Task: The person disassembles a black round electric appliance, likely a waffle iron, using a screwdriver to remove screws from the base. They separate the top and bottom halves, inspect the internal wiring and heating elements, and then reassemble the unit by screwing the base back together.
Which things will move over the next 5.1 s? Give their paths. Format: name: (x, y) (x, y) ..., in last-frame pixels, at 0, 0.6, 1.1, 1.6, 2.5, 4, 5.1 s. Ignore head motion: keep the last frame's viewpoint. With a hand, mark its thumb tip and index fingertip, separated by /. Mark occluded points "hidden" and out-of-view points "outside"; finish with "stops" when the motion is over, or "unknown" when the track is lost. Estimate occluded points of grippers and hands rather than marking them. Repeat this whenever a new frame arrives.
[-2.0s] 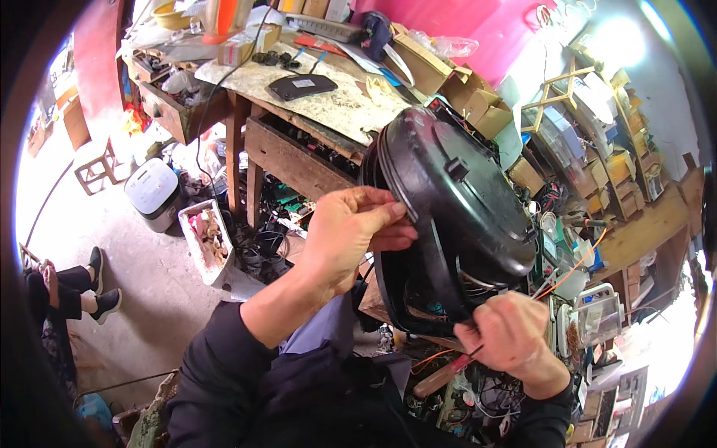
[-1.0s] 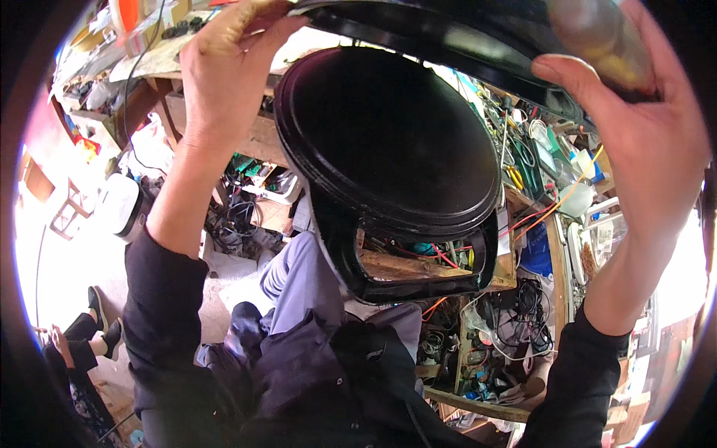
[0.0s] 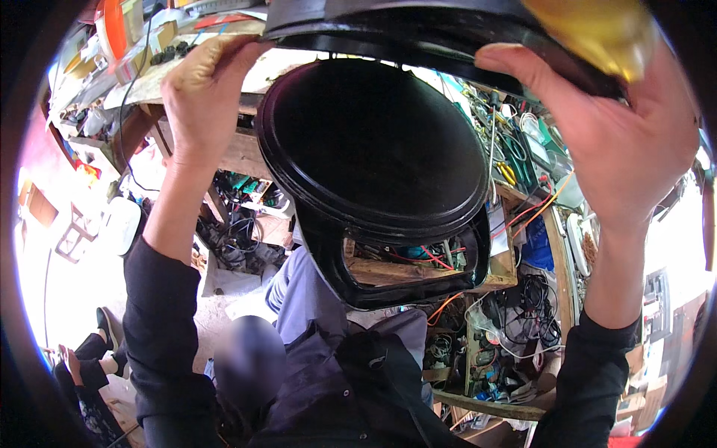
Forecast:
black round electric griddle: (381, 129) (368, 116) (385, 112) (395, 104) (396, 90) (372, 94) (372, 96)
small screwdriver with amber and red handle: (599, 34) hidden hidden hidden hidden outside (469, 29)
left hand: (259, 49)/(256, 36) (266, 19)/(263, 9) outside outside outside outside outside
right hand: (551, 68)/(587, 39) outside unknown

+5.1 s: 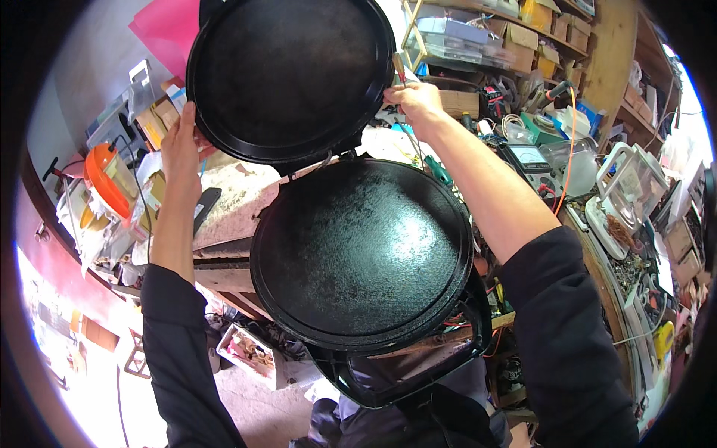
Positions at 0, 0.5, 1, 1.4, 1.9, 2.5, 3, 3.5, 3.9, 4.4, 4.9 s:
black round electric griddle: (342, 196) (341, 198) (338, 183) (329, 176) (335, 173) (341, 179) (344, 190) (347, 194) stops
small screwdriver with amber and red handle: (401, 74) (392, 84) (389, 85) (391, 84) (389, 86) (397, 93) (397, 91) (396, 93) (386, 95) (387, 100) (381, 101)
left hand: (190, 101)/(205, 114) (187, 111)/(203, 122) (188, 121)/(204, 129) (188, 125)/(197, 129) (197, 128)/(202, 136) (197, 122)/(204, 135) (198, 125)/(218, 145) (205, 127)/(230, 145) stops
right hand: (383, 96)/(386, 95) (378, 106)/(382, 107) (372, 100)/(381, 102) (369, 105)/(378, 106) (377, 107)/(385, 106) (391, 112)/(393, 113) (383, 102)/(388, 104) (382, 103)/(390, 108) (375, 110)/(380, 111) (382, 122)/(386, 120) (380, 128)/(388, 123)

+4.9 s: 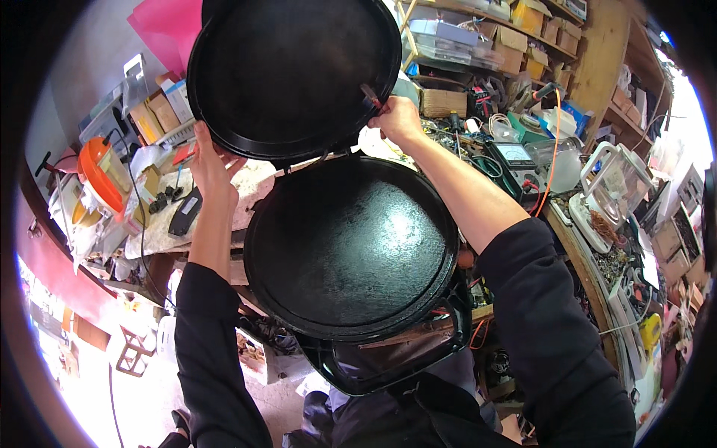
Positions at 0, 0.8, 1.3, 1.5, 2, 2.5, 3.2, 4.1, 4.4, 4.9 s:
black round electric griddle: (336, 190) (332, 182) (340, 179) (346, 184) (363, 222) (352, 229) (347, 231) (362, 237) (367, 240) (372, 213)
small screwdriver with amber and red handle: (373, 99) (388, 79) (413, 85) hidden hidden hidden hidden (511, 244) (496, 240) (479, 165)
left hand: (201, 122)/(222, 139) (210, 143)/(230, 150) (213, 153)/(233, 161) (222, 169)/(237, 175) (240, 214)/(274, 231) (232, 253)/(284, 230) (226, 265)/(267, 240) (297, 318)/(324, 287) (345, 348)/(351, 308) (399, 321)/(385, 289)
right hand: (372, 124)/(380, 120) (388, 88)/(407, 82) (401, 102)/(411, 89) (412, 114)/(416, 93) (448, 128)/(443, 106) (430, 158)/(413, 125) (440, 123)/(407, 109) (506, 252)/(505, 241) (502, 250)/(503, 219) (488, 175)/(483, 153)

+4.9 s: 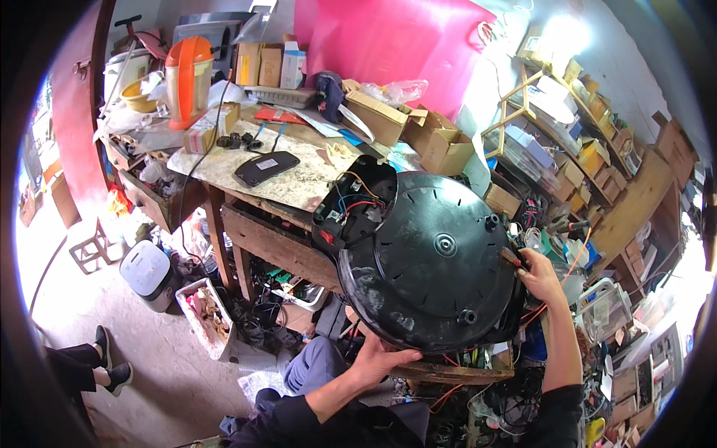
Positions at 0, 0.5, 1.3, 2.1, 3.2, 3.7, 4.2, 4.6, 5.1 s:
black round electric griddle: (426, 260) (422, 249) (423, 249) (427, 253) (421, 258) (423, 251) (428, 252) (419, 253) (425, 242)
small screwdriver with amber and red handle: (514, 260) (498, 238) (506, 267) (504, 221) (354, 159) (399, 167) (524, 253) (509, 265) (513, 237)
left hand: (416, 353)/(413, 324) (451, 321)/(428, 294) (453, 335)/(438, 312) (386, 324)/(328, 268) (402, 332)/(349, 265) (398, 324)/(345, 257) (385, 323)/(331, 243) (341, 251)/(306, 211) (339, 217)/(338, 207)
right hand: (518, 270)/(521, 252) (511, 254)/(512, 245) (511, 287)/(511, 273) (508, 243)/(508, 238) (385, 186)/(372, 179) (428, 193)/(424, 181) (524, 266)/(523, 269) (501, 278)/(512, 274) (509, 256)/(516, 254)

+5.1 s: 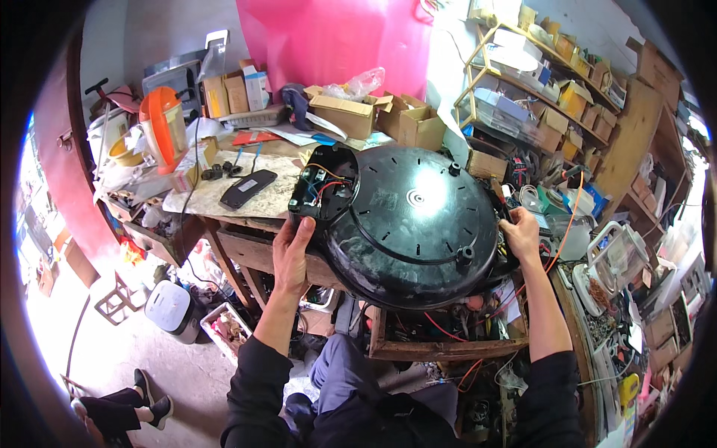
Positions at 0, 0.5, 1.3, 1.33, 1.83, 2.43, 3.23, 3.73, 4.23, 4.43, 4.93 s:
small screwdriver with amber and red handle: (501, 199) (485, 202) (486, 202) (486, 203) (487, 203) (493, 209) hidden hidden hidden hidden hidden
left hand: (307, 219)/(310, 210) (314, 226)/(308, 214) (274, 202)/(287, 198) (270, 198)/(286, 195) (294, 209)/(303, 198) (294, 189)/(298, 180) (300, 170)/(297, 178) (292, 183)/(291, 171) (315, 188)/(315, 190) (312, 189)/(312, 192) (305, 190)/(306, 197)
right hand: (501, 220)/(509, 216) (488, 215)/(497, 209) (488, 216)/(496, 210) (488, 216)/(496, 211) (487, 218)/(497, 211) (487, 226)/(499, 221) (500, 206)/(502, 208) (477, 205)/(482, 194) (472, 200)/(484, 195) (475, 194)/(484, 192) (475, 185)/(476, 182)

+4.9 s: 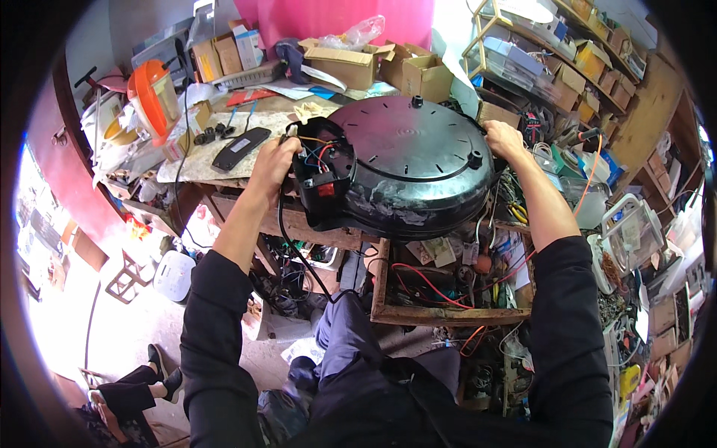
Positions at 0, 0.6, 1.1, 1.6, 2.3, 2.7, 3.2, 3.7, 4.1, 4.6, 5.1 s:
long screwdriver with black handle: hidden hidden (495, 168) (510, 166) (492, 91) (527, 86) (525, 80) (506, 87) (500, 80) (516, 81) (502, 81)
left hand: (297, 144)/(300, 151) (294, 139)/(295, 151) (295, 136)/(301, 146) (296, 144)/(307, 148) (299, 143)/(305, 142) (295, 145)/(301, 149) (290, 146)/(296, 148) (290, 142)/(293, 146) (288, 143)/(291, 146) (291, 144)/(293, 146) (280, 138)/(286, 142)
right hand: (486, 139)/(487, 135) (508, 139)/(507, 137) (513, 163)/(510, 156) (507, 152)/(512, 151) (508, 66)/(506, 72) (537, 57)/(536, 61) (530, 54)/(531, 56) (508, 57)/(517, 57) (500, 60)/(502, 61) (512, 68)/(516, 74) (502, 61)/(507, 74)

